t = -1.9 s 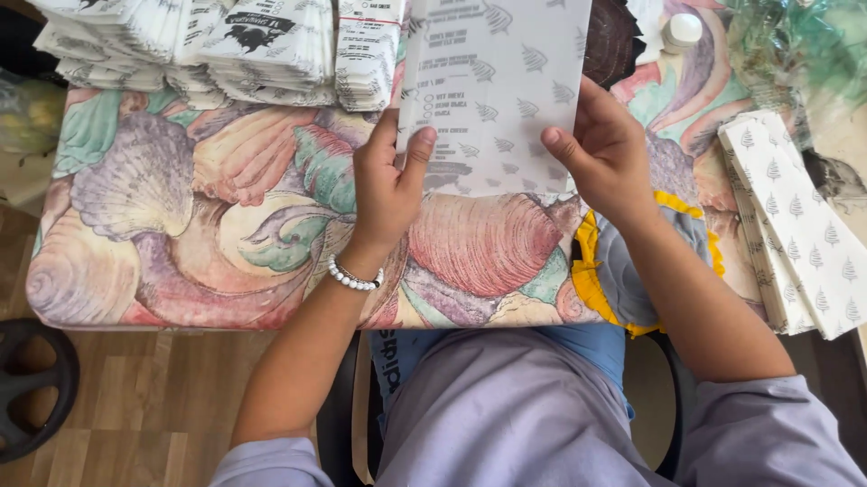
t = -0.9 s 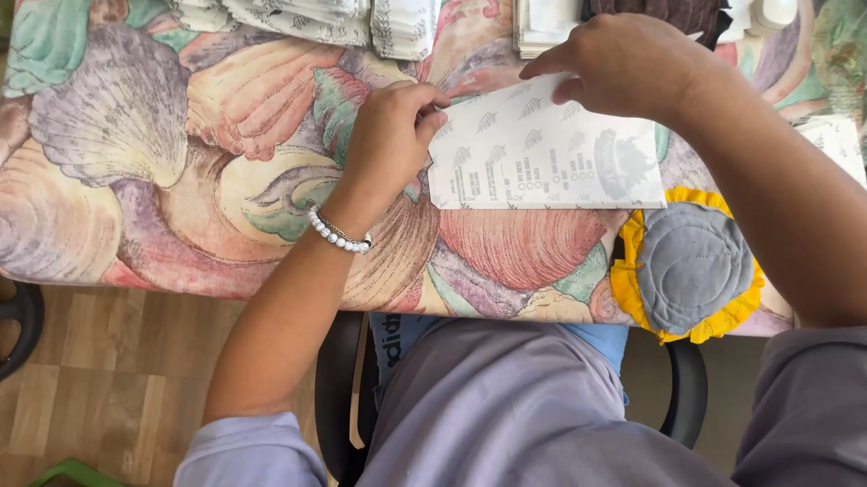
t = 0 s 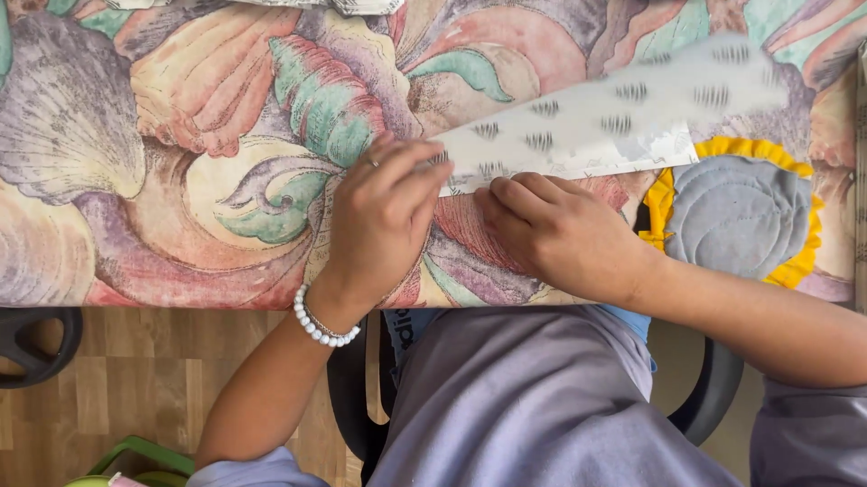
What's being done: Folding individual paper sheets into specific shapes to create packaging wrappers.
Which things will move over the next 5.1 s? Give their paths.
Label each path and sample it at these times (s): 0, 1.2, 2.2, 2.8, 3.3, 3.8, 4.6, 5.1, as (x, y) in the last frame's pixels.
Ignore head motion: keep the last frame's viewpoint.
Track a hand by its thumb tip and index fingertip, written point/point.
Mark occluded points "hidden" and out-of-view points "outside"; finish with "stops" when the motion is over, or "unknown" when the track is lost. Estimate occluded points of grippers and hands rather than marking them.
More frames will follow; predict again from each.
white leaf-printed paper wrapper: (603, 124) (574, 130) (579, 132) (583, 131) (576, 126) stops
left hand: (438, 175)/(450, 163) (434, 186)/(445, 190) (449, 196)/(470, 184) (457, 184)/(471, 174) (444, 190)/(461, 198) (454, 185)/(464, 191) (436, 195)/(505, 154) (443, 191)/(507, 154)
right hand: (489, 214)/(486, 198) (565, 178)/(540, 172) (597, 171)/(574, 169) (606, 174)/(593, 166) (555, 175)/(550, 175) (638, 165)/(615, 158) (609, 170)/(591, 165) (626, 163)/(606, 162)

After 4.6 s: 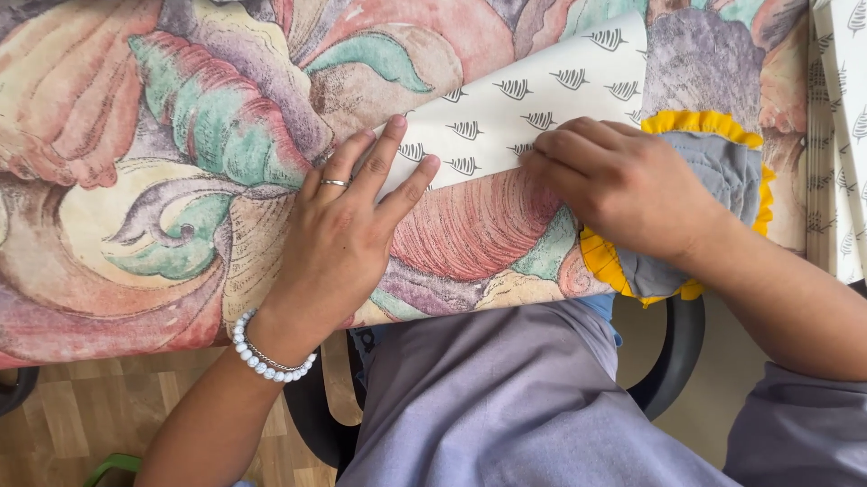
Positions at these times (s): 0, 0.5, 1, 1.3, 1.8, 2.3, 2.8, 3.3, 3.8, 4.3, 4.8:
white leaf-printed paper wrapper: (501, 116) (502, 115) (505, 108) (519, 104) (501, 111) (494, 109) (497, 106) (490, 111) (494, 109) (493, 115) (550, 137)
left hand: (364, 206)/(434, 154) (371, 201)/(436, 154) (399, 195)/(429, 156) (395, 195)/(438, 152) (391, 189)/(425, 157) (394, 190)/(465, 165) (427, 175)/(456, 163) (421, 172)/(470, 130) (410, 181)/(499, 151) (432, 155)/(434, 100) (506, 136)/(486, 134)
right hand: (551, 161)/(532, 157) (568, 153)/(548, 153) (557, 154)/(540, 152) (450, 142)/(426, 108) (623, 16)/(592, 12) (577, 152)/(552, 148) (577, 160)/(576, 144) (544, 124)/(517, 90) (652, 9)/(605, 3) (581, 165)/(543, 152) (581, 127)/(598, 92)

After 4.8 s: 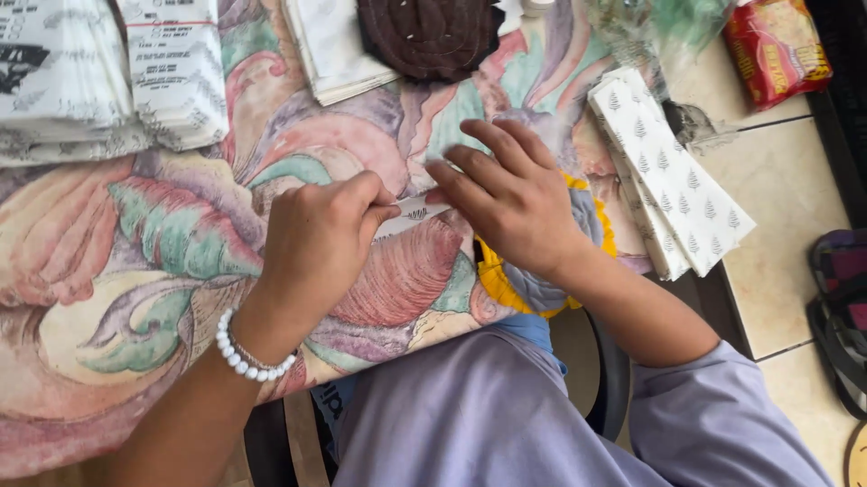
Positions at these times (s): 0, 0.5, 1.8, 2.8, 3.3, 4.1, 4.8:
white leaf-printed paper wrapper: (420, 206) (716, 166) (700, 185) stops
white leaf-printed paper wrapper with logo: (332, 41) (332, 41) (332, 41) outside (361, 2) (295, 43) (323, 116)
left hand: (392, 210)/(378, 210) (391, 79)/(380, 73) (336, 87)/(332, 73) (340, 89)/(337, 100) (337, 46)/(309, 25) (226, 35)/(227, 45) (209, 129)/(199, 104)
right hand: (426, 196)/(433, 174) (750, 151)/(747, 159) (359, 35)/(373, 36) (357, 36)/(369, 32) (358, 53)/(358, 39) (386, 24)/outside (420, 71)/(429, 45)

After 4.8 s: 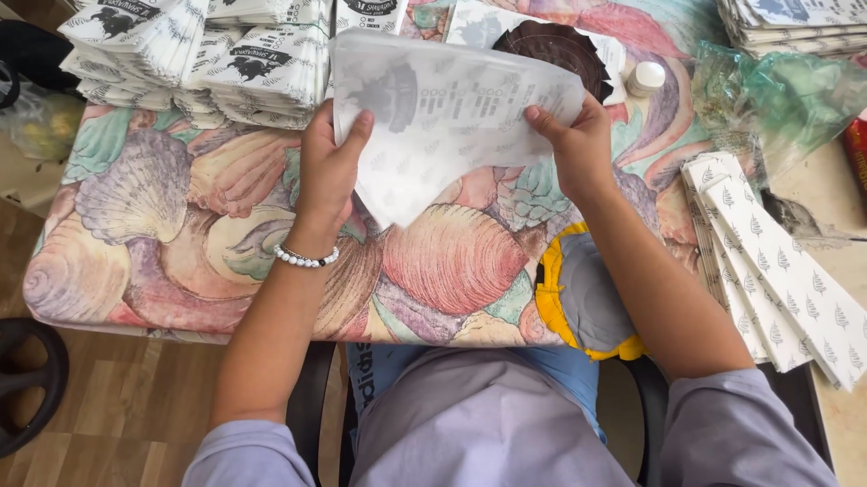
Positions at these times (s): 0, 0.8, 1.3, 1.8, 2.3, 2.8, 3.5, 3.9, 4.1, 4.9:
left hand: (368, 113)/(366, 98) (394, 141)/(380, 121) (389, 136)/(370, 113) (379, 131)/(361, 107) (370, 130)/(358, 103) (370, 134)/(369, 112) (362, 132)/(363, 112) (356, 127)/(361, 116) (360, 128)/(356, 111) (367, 129)/(365, 109)
right hand: (527, 109)/(540, 93) (534, 117)/(543, 98) (528, 126)/(563, 70) (528, 127)/(550, 79) (527, 132)/(546, 84) (531, 127)/(548, 102) (522, 137)/(530, 111) (522, 136)/(538, 107) (520, 135)/(538, 111) (537, 125)/(553, 90)

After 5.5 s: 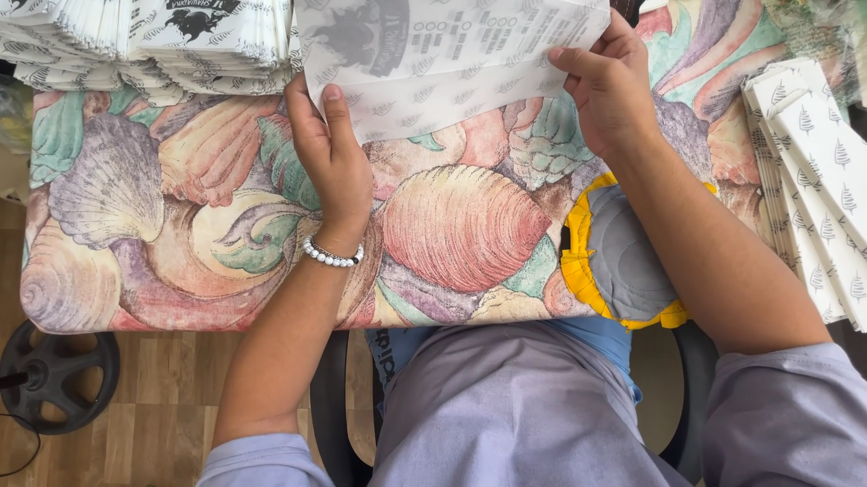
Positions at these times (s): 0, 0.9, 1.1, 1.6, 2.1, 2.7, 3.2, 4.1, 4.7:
white leaf-printed paper wrapper with logo: (440, 51) (446, 58) (439, 61) (430, 56) (484, 194) stops
left hand: (329, 91)/(323, 68) (331, 87)/(342, 82) (332, 91)/(346, 97) (329, 96)/(337, 85) (352, 140)/(327, 92) (399, 139)/(399, 138) (394, 137)/(399, 135) (378, 139)/(380, 148) (385, 139)/(386, 152)
right hand: (550, 57)/(562, 20) (558, 41)/outside (523, 5)/outside outside (446, 109)/(442, 113) (446, 123)/(444, 123) (450, 127)/(450, 129) (455, 129)/(453, 135) (454, 135)/(438, 141)

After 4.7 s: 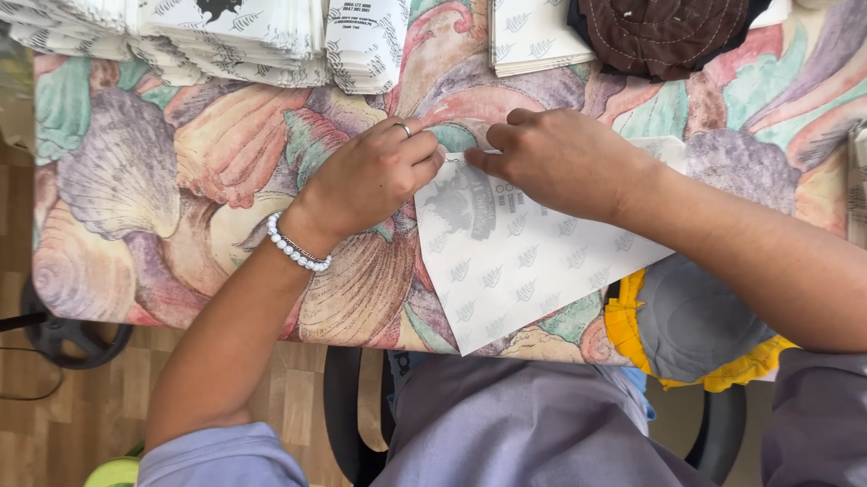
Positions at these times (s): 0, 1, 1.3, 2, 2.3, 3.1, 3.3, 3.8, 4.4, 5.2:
left hand: (429, 155)/(428, 166) (461, 196)/(472, 153) (462, 195)/(473, 152) (456, 200)/(489, 155) (458, 202)/(492, 158) (455, 197)/(509, 158) (482, 194)/(503, 157) (511, 203)/(535, 152) (494, 197)/(503, 150) (483, 200)/(498, 156)
right hand: (509, 160)/(489, 163) (588, 135)/(548, 139) (636, 135)/(594, 135) (656, 152)/(582, 145) (651, 162)/(569, 152) (642, 154)/(538, 151) (633, 151)/(544, 149) (678, 149)/(655, 161) (599, 170)/(576, 158) (691, 180)/(647, 153)

